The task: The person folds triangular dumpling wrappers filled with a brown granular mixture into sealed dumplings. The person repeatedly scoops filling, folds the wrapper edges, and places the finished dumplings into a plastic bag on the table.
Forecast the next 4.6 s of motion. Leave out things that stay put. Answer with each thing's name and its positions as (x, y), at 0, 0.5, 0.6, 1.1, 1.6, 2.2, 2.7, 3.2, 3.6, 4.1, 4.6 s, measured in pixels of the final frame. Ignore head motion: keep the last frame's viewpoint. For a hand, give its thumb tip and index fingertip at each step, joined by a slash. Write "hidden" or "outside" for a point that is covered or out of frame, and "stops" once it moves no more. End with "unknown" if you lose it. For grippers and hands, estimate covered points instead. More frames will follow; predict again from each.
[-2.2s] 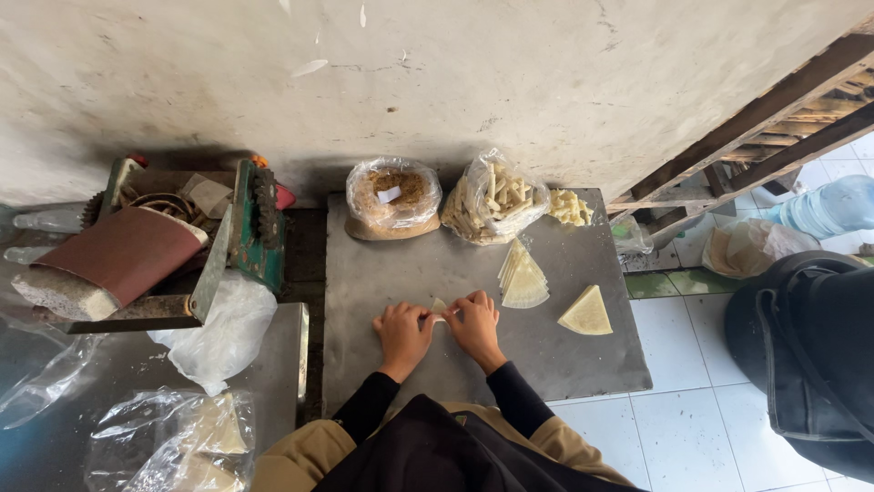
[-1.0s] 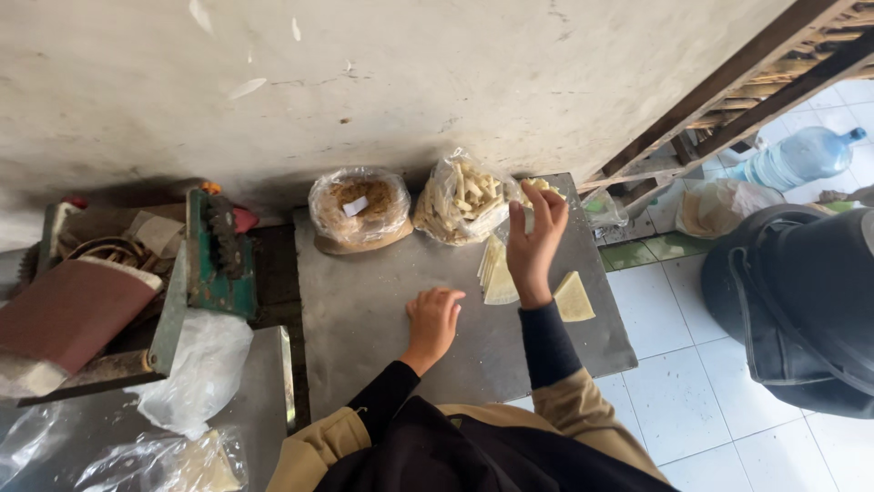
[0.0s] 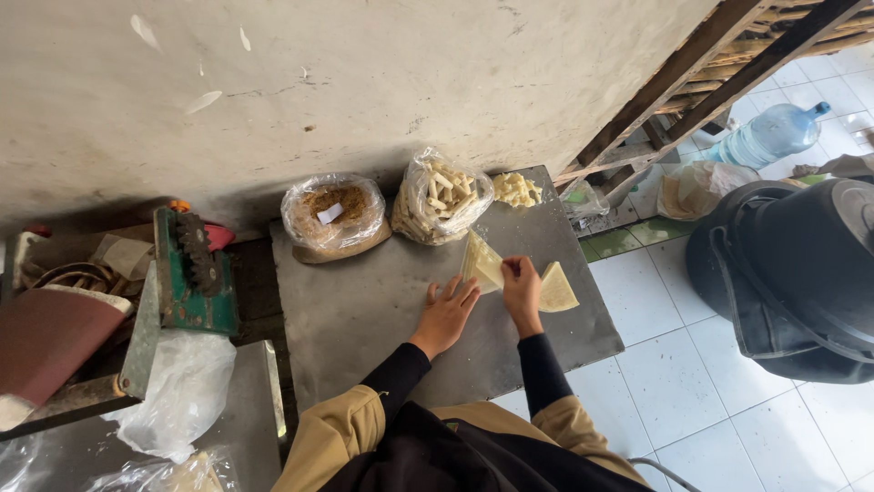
small white scoop: (329, 213) (329, 213) (329, 213) (329, 213) hidden hidden (330, 211) (368, 239) (414, 310) (407, 322) (424, 317)
triangular dumpling wrapper: (486, 262) (469, 251) (423, 284) (411, 310) (424, 298) (415, 311) (414, 312) (413, 311) stops
left hand: (460, 310)/(476, 290) (442, 291)/(452, 297) (412, 288)/(429, 300) (399, 316)/(396, 306) (418, 301)/(418, 285) (399, 316)/(395, 315) (400, 323)/(394, 318) (398, 326)/(393, 321) stops
right hand: (506, 264)/(507, 262) (468, 256)/(467, 253) (429, 290)/(426, 286) (328, 215)/(313, 210) (324, 213)/(324, 208) (342, 205)/(339, 207) (333, 205)/(328, 202) (374, 241)/(375, 238) (420, 310)/(417, 306) (425, 327)/(412, 322) (430, 315)/(423, 314)

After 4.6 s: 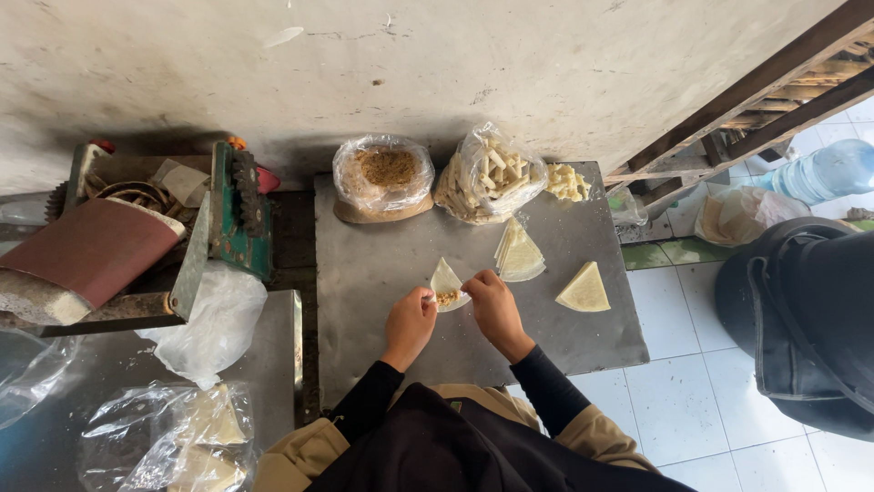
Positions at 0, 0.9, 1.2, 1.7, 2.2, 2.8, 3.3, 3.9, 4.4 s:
small white scoop: (460, 294) (383, 160) stops
left hand: (435, 304)/(430, 296) (445, 303)/(435, 298) (445, 306)/(435, 301) (446, 308)/(439, 299) (449, 313)/(448, 306) (447, 291)/(440, 288) (444, 307)/(437, 297) (446, 298)/(439, 291) (441, 280)/(437, 279)
right hand: (471, 293)/(464, 290) (460, 272)/(468, 262) (470, 304)/(477, 297) (457, 308)/(457, 293) (456, 311)/(451, 298) (442, 294)/(453, 286) (456, 304)/(459, 292) (454, 293)/(454, 287) (451, 281)/(454, 276)

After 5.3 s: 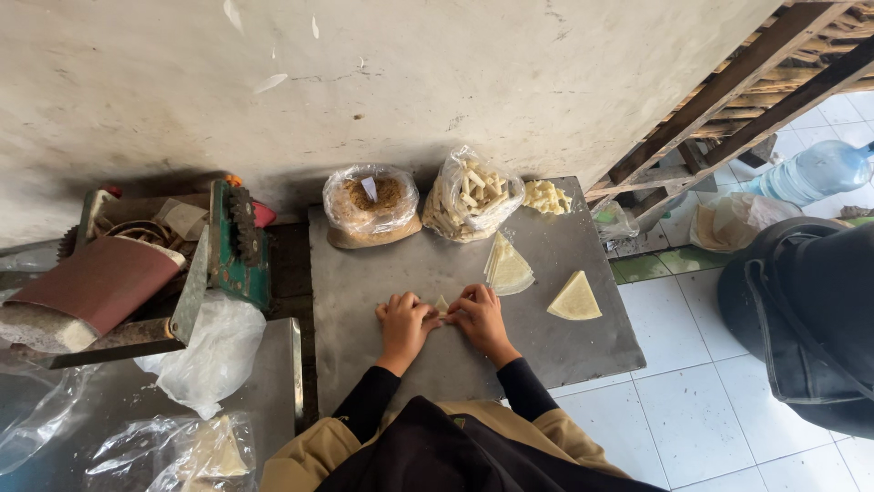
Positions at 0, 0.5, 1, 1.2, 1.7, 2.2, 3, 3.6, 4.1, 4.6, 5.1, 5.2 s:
triangular dumpling wrapper: (441, 310) (441, 314) (447, 304) (461, 250) hidden hidden hidden hidden hidden hidden hidden hidden
triangular dumpling wrapper: hidden hidden hidden hidden hidden (514, 262) (548, 236) (438, 303) stops
left hand: (441, 322)/(432, 317) (436, 315)/(422, 311) (449, 308)/(440, 305) (462, 250)/(454, 251) (511, 228)/(511, 212) (481, 299)/(495, 291) (488, 298)/(493, 291) (426, 314)/(423, 314) stops
right hand: (450, 317)/(452, 311) (448, 310)/(455, 307) (497, 270)/(504, 271) (512, 277)/(517, 276) (502, 293)/(501, 291) (503, 292)/(503, 290) (552, 231)/(551, 227) (408, 209)/(407, 204) (365, 177)/(353, 172) (374, 179)/(362, 175) (366, 184)/(364, 183) (365, 185)/(362, 185)

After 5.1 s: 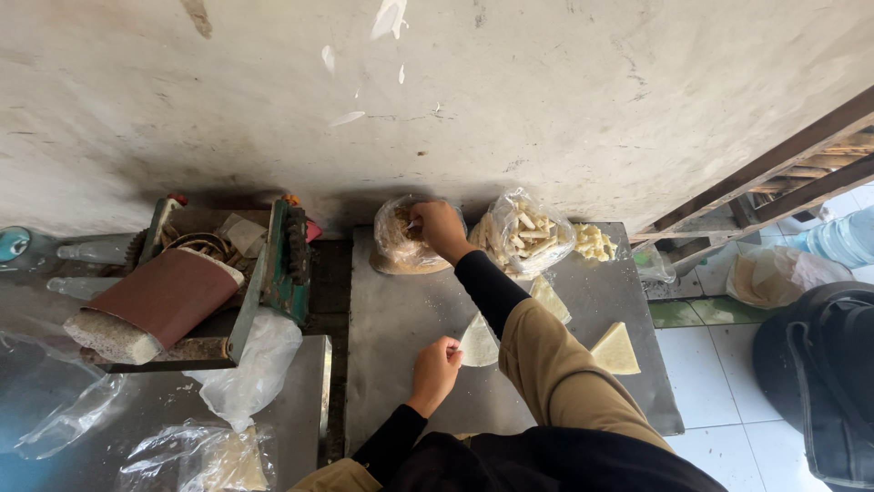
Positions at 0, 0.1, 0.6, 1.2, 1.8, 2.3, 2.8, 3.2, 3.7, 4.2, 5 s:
small white scoop: (412, 225) (410, 225) (432, 228) (478, 353) (472, 360) (443, 299) (411, 230) stops
left hand: (461, 351)/(458, 347) (461, 352)/(458, 347) (459, 356)/(455, 349) (459, 364)/(455, 356) (460, 365)/(457, 357) (457, 357)/(457, 353) (466, 363)/(461, 351) (471, 367)/(461, 353) (470, 368)/(467, 361) (473, 384)/(472, 367) (467, 354)/(461, 349)
right hand: (417, 218)/(414, 217) (416, 219)/(413, 219) (441, 228)/(441, 224) (491, 357)/(488, 353) (492, 369)/(480, 362) (496, 331)/(495, 326) (464, 285)/(472, 265) (494, 365)/(505, 356) (485, 372)/(488, 362) (482, 377)/(475, 365) (473, 356)/(479, 347)

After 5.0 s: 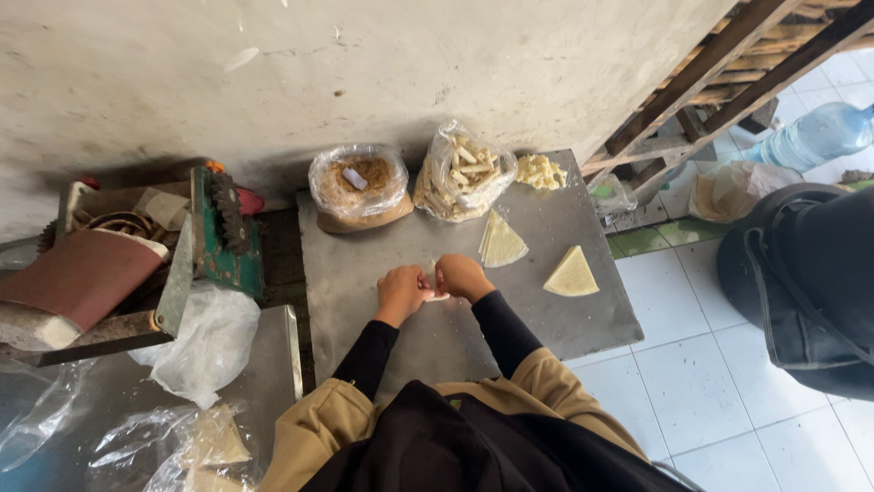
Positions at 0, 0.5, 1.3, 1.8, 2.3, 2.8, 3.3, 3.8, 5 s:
left hand: (432, 292)/(425, 288) (433, 297)/(428, 297) (437, 290)/(433, 287) (435, 285)/(428, 283) (426, 273)/(424, 274) (430, 283)/(427, 282) (426, 274)/(417, 270) (406, 262)/(396, 255) (472, 275)/(486, 257)
right hand: (439, 294)/(443, 284) (442, 299)/(446, 291) (443, 288)/(445, 284) (443, 282)/(445, 277) (438, 272)/(442, 268) (442, 281)/(443, 278) (436, 269)/(445, 265) (435, 282)/(441, 272) (505, 250)/(507, 249)

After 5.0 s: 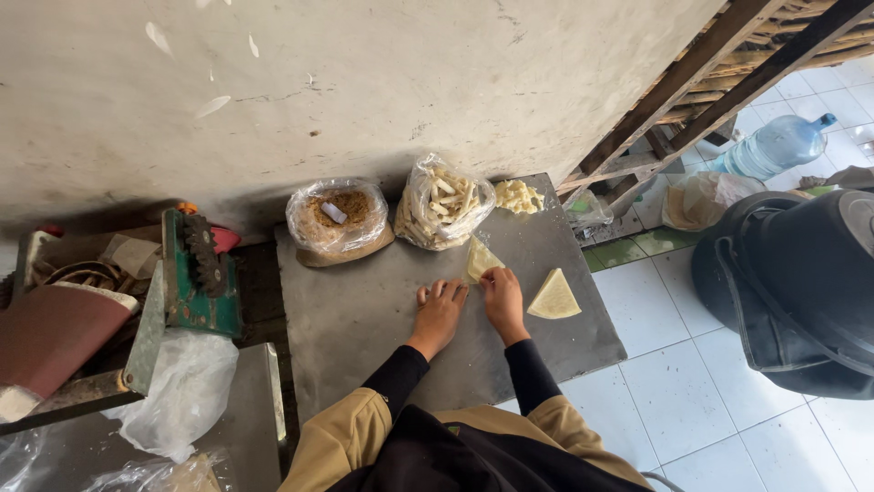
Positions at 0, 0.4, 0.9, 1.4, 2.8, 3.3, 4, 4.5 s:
small white scoop: (333, 212) (333, 212) (333, 212) (333, 212) hidden (339, 206) (418, 318) (411, 332)
triangular dumpling wrapper: (483, 261) (481, 262) (513, 233) (420, 308) (420, 319) (420, 319) (413, 322) (411, 324)
left hand: (452, 307)/(465, 287) (457, 298)/(469, 271) (460, 303)/(473, 282) (414, 295)/(416, 315) (403, 325)/(401, 314) (403, 329)/(399, 318) (403, 336)/(396, 327) (403, 338)/(397, 328)
right hand: (483, 280)/(485, 279) (489, 268)/(489, 265) (526, 220)/(524, 221) (418, 296)/(417, 296) (350, 204)/(342, 203) (342, 201)/(342, 200) (428, 318)/(425, 314) (427, 337)/(417, 332)

